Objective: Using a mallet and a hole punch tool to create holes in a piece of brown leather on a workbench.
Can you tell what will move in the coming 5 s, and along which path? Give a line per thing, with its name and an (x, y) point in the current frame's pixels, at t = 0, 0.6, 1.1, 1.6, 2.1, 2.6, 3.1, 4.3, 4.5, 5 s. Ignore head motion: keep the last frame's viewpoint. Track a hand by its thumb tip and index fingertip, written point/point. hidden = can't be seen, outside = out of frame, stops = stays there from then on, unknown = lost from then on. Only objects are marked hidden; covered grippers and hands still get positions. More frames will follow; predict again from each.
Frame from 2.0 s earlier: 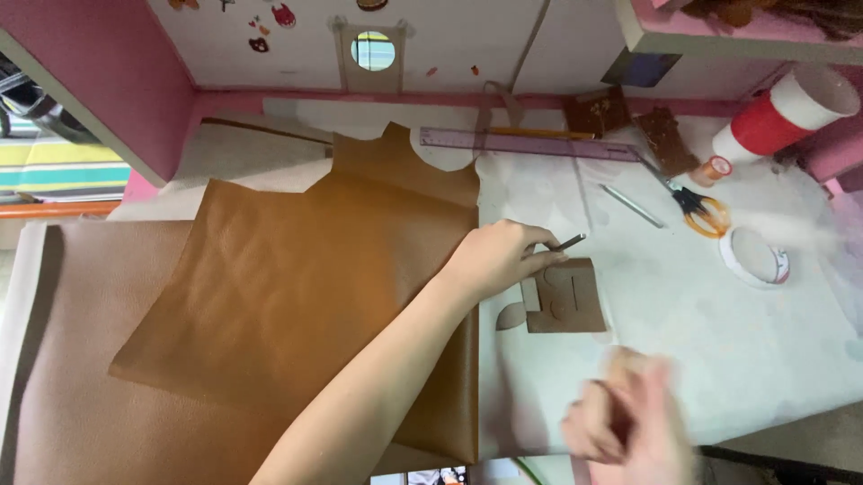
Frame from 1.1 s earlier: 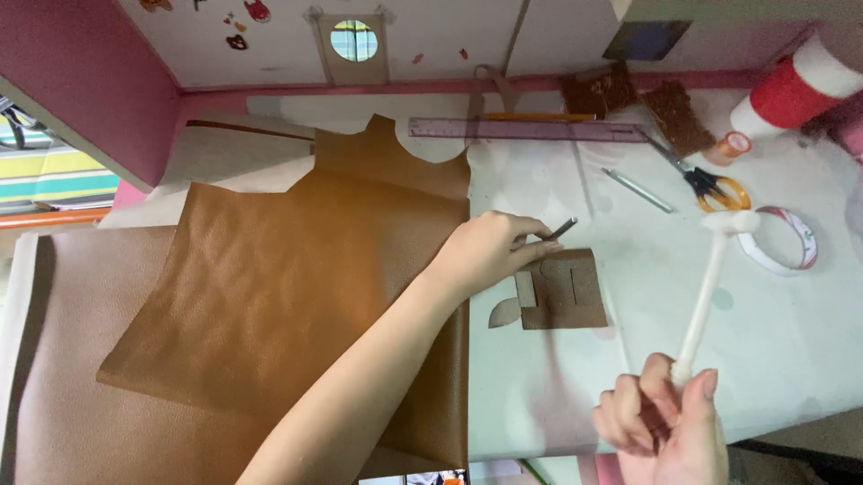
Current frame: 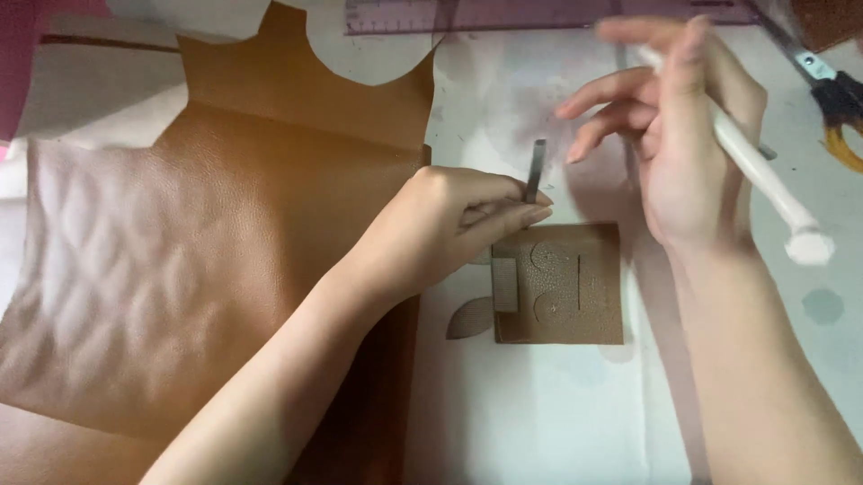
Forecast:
small white mallet: (744, 155) (675, 190) (705, 153) (673, 172) (670, 165) (661, 159) (656, 164) (660, 181) (668, 174) (680, 177)
metal pronged hole punch: (534, 179) (552, 160) (581, 135) (560, 157) (561, 160) (561, 162) (561, 163) (559, 158) (567, 156) (607, 142)
left hand: (543, 214)/(488, 239) (524, 257)/(517, 209) (522, 252)/(513, 207) (526, 254)/(510, 223) (523, 257)/(509, 228) (523, 258)/(512, 217) (519, 260)/(509, 221) (517, 260)/(506, 225) (516, 262)/(507, 235) (513, 241)/(503, 236)
right hand: (689, 43)/(610, 50) (534, 145)/(546, 155) (574, 94)/(589, 118) (546, 116)/(563, 146) (550, 114)/(561, 150) (554, 117)/(562, 133) (550, 121)/(564, 140) (541, 126)/(553, 145) (556, 118)/(565, 139) (644, 73)/(622, 111)

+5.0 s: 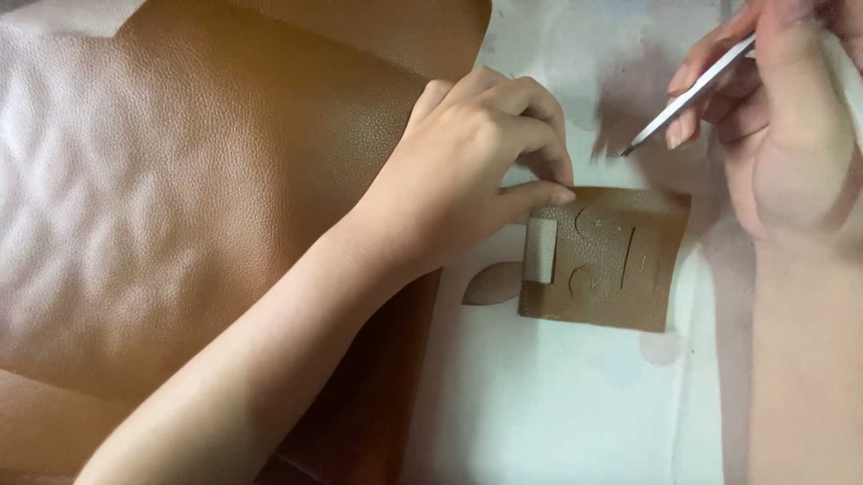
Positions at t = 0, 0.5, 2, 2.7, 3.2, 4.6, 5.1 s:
small white mallet: (796, 134) (829, 137) (811, 119) (791, 135) (791, 164) (797, 165) (785, 170)
metal pronged hole punch: (701, 85) (716, 54) (673, 79) (674, 80) (675, 87) stops
small square brown leather piece: (603, 257) (611, 225) stops
left hand: (565, 196)/(556, 189) (583, 195)/(574, 142) (570, 200)/(554, 147) (569, 200)/(540, 147) (569, 201)/(548, 144) stops
right hand: outside/(723, 48) outside/(759, 5) (703, 5)/(687, 67) (700, 10)/(695, 57) (689, 39)/(681, 67) (695, 38)/(684, 70) (684, 47)/(673, 84)

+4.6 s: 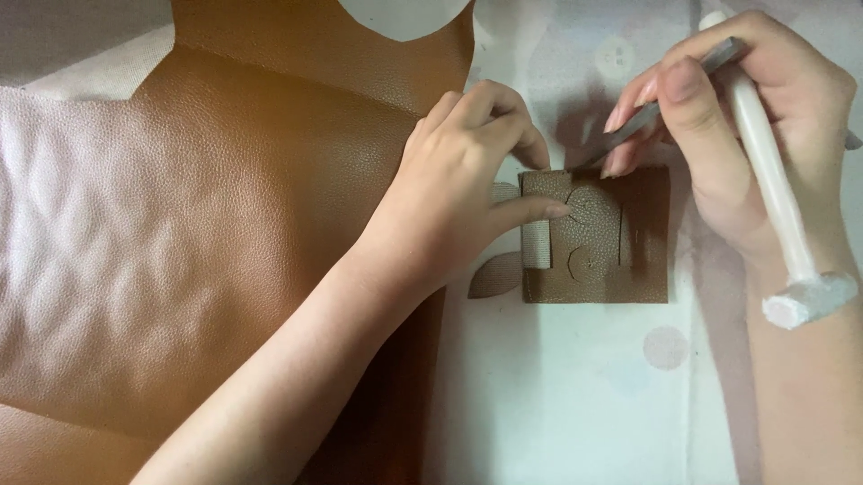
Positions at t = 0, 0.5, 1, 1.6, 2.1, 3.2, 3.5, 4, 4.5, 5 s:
small white mallet: (767, 175) (757, 181) (746, 189) (746, 195) (769, 169) (744, 180) (736, 192) (724, 206) (705, 221) (664, 238)
metal pronged hole punch: (651, 109) (650, 113) (647, 118) (648, 120) (669, 99) (654, 104) (649, 114) (638, 126) (624, 136) (598, 134)
left hand: (561, 215)/(532, 165) (563, 215)/(536, 166) (564, 213)/(537, 167) (565, 214)/(534, 166) (562, 214)/(531, 167) (563, 212)/(538, 167) (565, 211)/(542, 169) (563, 212)/(546, 159) (574, 187)/(620, 85) (585, 137)/(600, 98)
right hand: (661, 66)/(655, 91) (651, 75)/(646, 105) (636, 82)/(638, 114) (638, 86)/(641, 115) (679, 56)/(676, 79) (648, 63)/(653, 97) (632, 83)/(634, 115) (620, 109)/(620, 129) (604, 122)/(617, 134) (579, 133)/(639, 175)

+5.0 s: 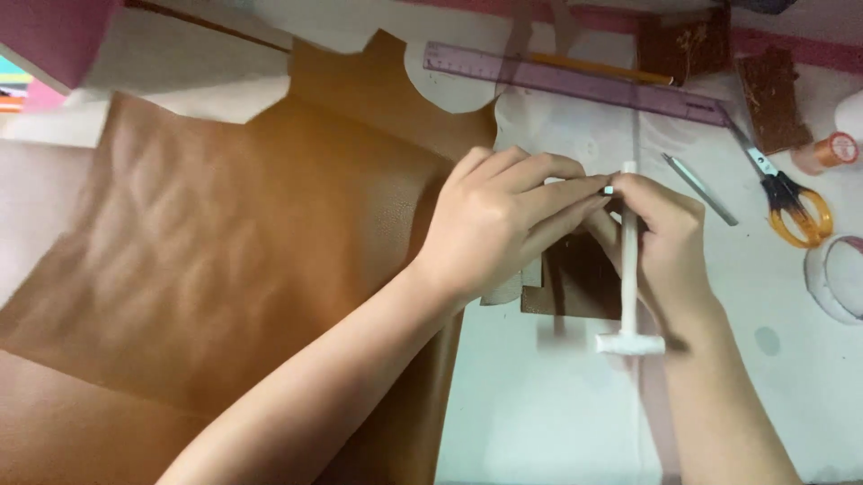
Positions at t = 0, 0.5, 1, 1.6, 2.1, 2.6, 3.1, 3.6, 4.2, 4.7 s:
small white mallet: (630, 269) (650, 206) (798, 240) (717, 241) (713, 239) (712, 239) (703, 237) (696, 237) (703, 242) (702, 243)
metal pronged hole punch: (593, 199) (614, 164) (689, 163) (618, 189) (616, 190) (617, 188) (613, 188) (607, 195) stops
left hand: (590, 199)/(600, 178) (578, 201)/(584, 190) (541, 218)/(542, 203) (545, 243)/(538, 215) (547, 244)/(540, 215) (548, 245)/(540, 213) (548, 237)/(540, 204) (550, 232)/(538, 216) (545, 233)/(540, 206) (548, 231)/(539, 222)
right hand: (577, 198)/(614, 228) (596, 180)/(618, 158) (762, 127)/(713, 146) (675, 140)/(631, 176) (671, 144)/(632, 182) (665, 143)/(627, 182) (661, 143)/(618, 183) (656, 147)/(625, 184) stops

